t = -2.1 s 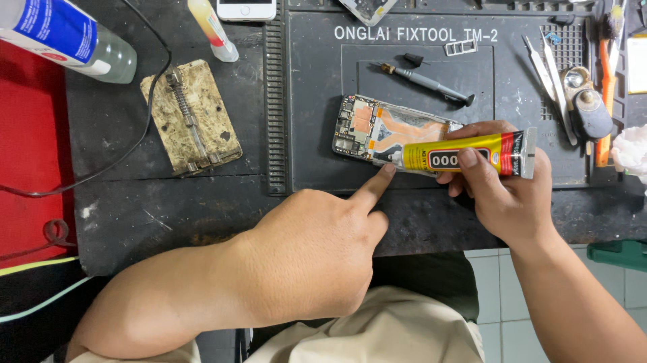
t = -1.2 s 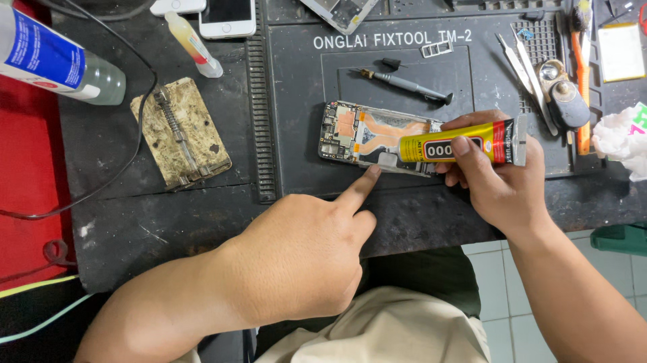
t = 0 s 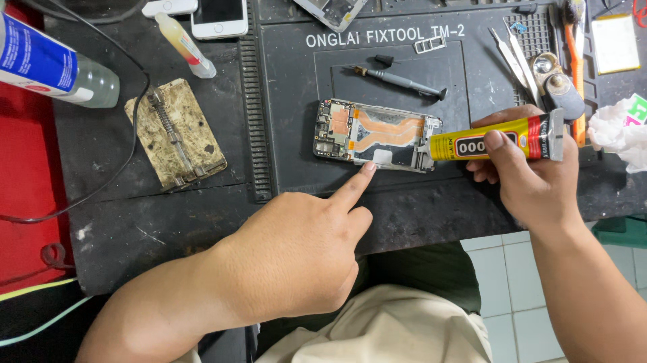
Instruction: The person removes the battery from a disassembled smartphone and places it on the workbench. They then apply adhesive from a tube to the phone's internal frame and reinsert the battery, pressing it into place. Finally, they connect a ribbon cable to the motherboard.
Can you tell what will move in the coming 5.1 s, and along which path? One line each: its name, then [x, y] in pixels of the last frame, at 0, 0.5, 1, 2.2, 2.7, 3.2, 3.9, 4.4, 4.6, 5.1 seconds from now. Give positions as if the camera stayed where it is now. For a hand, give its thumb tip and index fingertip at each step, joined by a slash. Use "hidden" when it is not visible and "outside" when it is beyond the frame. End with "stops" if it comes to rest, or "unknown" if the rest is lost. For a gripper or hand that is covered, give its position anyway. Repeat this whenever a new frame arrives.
yellow T-7000 glue tube: [492, 141] [509, 142] [442, 147] [335, 105] [358, 139] [359, 138] [360, 142] [354, 136] [347, 130] [344, 126]
small black glue cap: [384, 59] [384, 59] [384, 59] [383, 10] outside [409, 23] [401, 40] [394, 78] [392, 95] hidden
silver phone battery: hidden hidden [361, 185] [298, 112] [322, 136] [323, 136] [323, 136] [321, 134] [315, 132] [317, 129]
left hand: [348, 255]/[339, 249] [343, 256]/[351, 231] [403, 158]/[393, 114] [360, 113]/[363, 54] [376, 137]/[387, 64] [378, 133]/[386, 65] [377, 137]/[389, 71] [374, 149]/[359, 84] [366, 150]/[359, 80] [361, 151]/[355, 31]
right hand: [489, 134]/[481, 130] [515, 133]/[497, 125] [454, 185]/[460, 138] [407, 14]/outside [427, 24]/outside [420, 29]/outside [407, 46]/[393, 12] [389, 94]/[390, 91] [392, 91]/[389, 92] [365, 78]/[398, 105]

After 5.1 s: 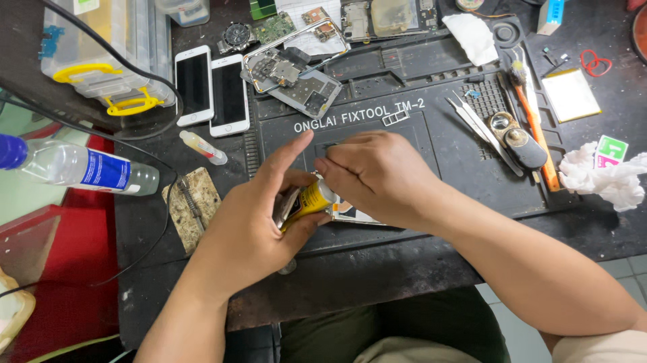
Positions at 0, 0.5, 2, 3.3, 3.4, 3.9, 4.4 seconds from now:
yellow T-7000 glue tube: [308, 202] [325, 157] [530, 54] stops
silver phone battery: [286, 207] [258, 186] [355, 146] [358, 203] [357, 200] [353, 200] [355, 194]
left hand: [324, 219]/[308, 134] [313, 196]/[268, 118] [298, 159]/[301, 178] [398, 303]/[373, 247] [400, 304]/[376, 249] [401, 305]/[375, 250] [402, 309]/[376, 254]
right hand: [317, 167]/[351, 181] [383, 121]/[394, 144] [378, 139]/[374, 149] [377, 208]/[376, 209] [370, 214]/[368, 213] [361, 209]/[360, 213] [361, 210]/[357, 211]

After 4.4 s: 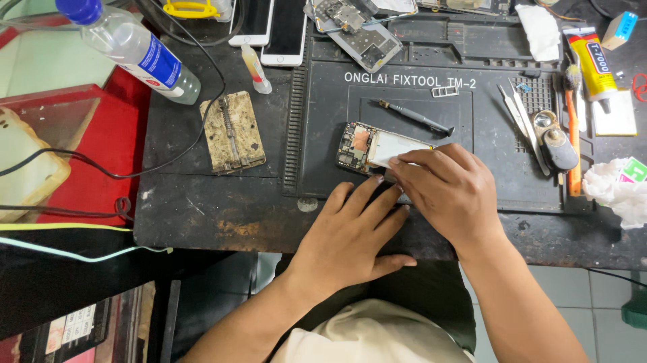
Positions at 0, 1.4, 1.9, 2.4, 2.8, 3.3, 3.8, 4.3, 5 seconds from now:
silver phone battery: [396, 150] [393, 154] [396, 153] [397, 154] [396, 154] [405, 156] [404, 159] [400, 160] [401, 86]
opened smartphone frame with motherboard: [388, 153] [389, 154] [391, 153] [392, 154] [392, 153] [399, 156] [398, 158] [393, 157] [397, 77]
left hand: [417, 260]/[401, 211] [362, 175]/[363, 159] [361, 173]/[359, 171] [361, 176]/[360, 175] [376, 180]/[374, 157] [378, 176]/[375, 157] [388, 186]/[386, 159] [408, 152]/[401, 112] [404, 66]/[400, 64]
right hand: [397, 167]/[394, 167] [392, 175]/[396, 171] [393, 174]/[398, 170] [392, 174]/[401, 175] [401, 185]/[402, 169] [425, 189]/[427, 167] [422, 189]/[423, 176] [402, 191]/[410, 134] [415, 93]/[417, 60]

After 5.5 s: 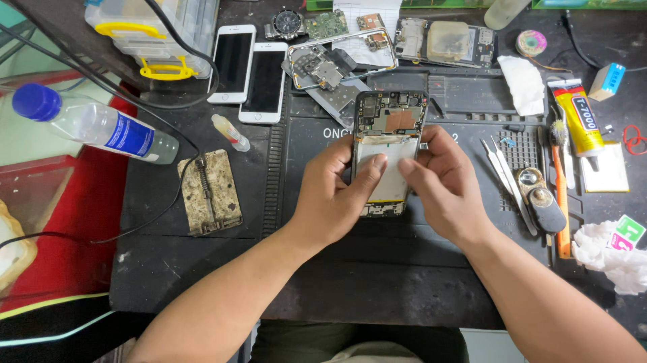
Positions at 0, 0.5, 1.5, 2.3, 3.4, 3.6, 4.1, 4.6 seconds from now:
silver phone battery: [385, 169] [393, 176] [380, 188] [369, 184] [384, 194] [389, 187] [394, 194] [393, 196]
opened smartphone frame with motherboard: [387, 154] [397, 160] [386, 172] [376, 168] [390, 172] [398, 167] [404, 174] [406, 175]
left hand: [384, 155]/[380, 167] [392, 162]/[391, 163] [387, 156]/[388, 154] [382, 161]/[364, 144] [385, 166]/[385, 142] [370, 155]/[394, 138] [379, 156]/[398, 133] [383, 160]/[399, 147]
right hand: [401, 160]/[397, 148] [420, 148]/[414, 150] [399, 162]/[397, 161] [400, 154]/[390, 166] [407, 154]/[408, 157] [416, 145]/[416, 145] [415, 151]/[423, 151] [410, 155]/[422, 154]

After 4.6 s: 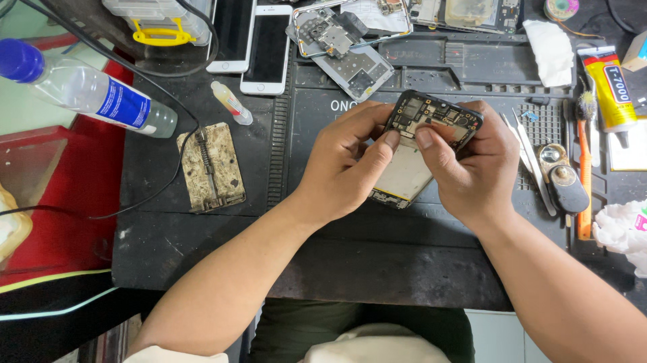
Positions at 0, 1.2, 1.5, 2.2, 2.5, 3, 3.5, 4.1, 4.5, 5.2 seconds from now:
silver phone battery: [404, 171] [401, 172] [400, 170] [403, 172] [403, 171] [398, 142] [401, 129] [390, 141] stops
opened smartphone frame with motherboard: [420, 148] [415, 149] [414, 148] [416, 149] [412, 151] [389, 129] [390, 119] [378, 123] [380, 127] [378, 122]
left hand: [395, 131]/[414, 117] [390, 131]/[407, 119] [387, 127]/[408, 117] [387, 129]/[401, 121] [386, 126]/[398, 117] [355, 96]/[370, 73] [347, 96]/[361, 77] [355, 95]/[365, 72] [361, 99]/[370, 81] [359, 96]/[364, 72]
right hand: [424, 128]/[437, 127] [426, 127]/[434, 129] [425, 126]/[434, 130] [419, 127]/[430, 128] [416, 124]/[424, 121] [373, 192]/[392, 109] [376, 165]/[366, 133] [373, 163]/[390, 102] [376, 163]/[382, 106] [375, 159]/[386, 101]

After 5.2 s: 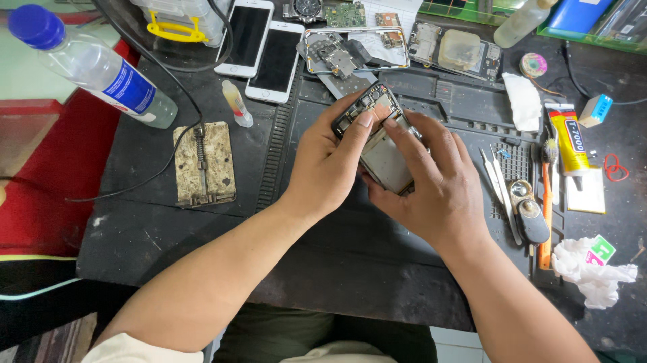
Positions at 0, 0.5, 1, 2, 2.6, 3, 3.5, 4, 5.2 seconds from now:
silver phone battery: [387, 161] [390, 147] [442, 122] [359, 191] [388, 192] [400, 183] [413, 164] [399, 192] [401, 197]
opened smartphone frame with motherboard: [379, 141] [380, 134] [432, 116] [357, 191] [384, 191] [394, 182] [405, 162] [392, 190] [394, 196]
precision screwdriver: [425, 102] [425, 102] [425, 102] [401, 160] [494, 111] [491, 119] [488, 131] [484, 143] hidden
black motherboard cover plate: [335, 54] [335, 54] [335, 54] [335, 54] [335, 54] [335, 54] [335, 54] [335, 54] [409, 102]
left hand: [367, 115]/[371, 95] [361, 109]/[360, 88] [377, 141]/[351, 52] [338, 221]/[389, 127] [368, 217]/[376, 184] [379, 208]/[397, 165] [377, 128]/[372, 88] [348, 104]/[331, 115] [385, 87]/[385, 92]
right hand: [371, 175]/[389, 124] [364, 180]/[404, 107] [427, 165]/[497, 72] [404, 166]/[407, 136] [504, 120]/[501, 109] [453, 134]/[452, 123] [420, 162]/[420, 144] [406, 191]/[409, 167] [463, 117]/[441, 131]

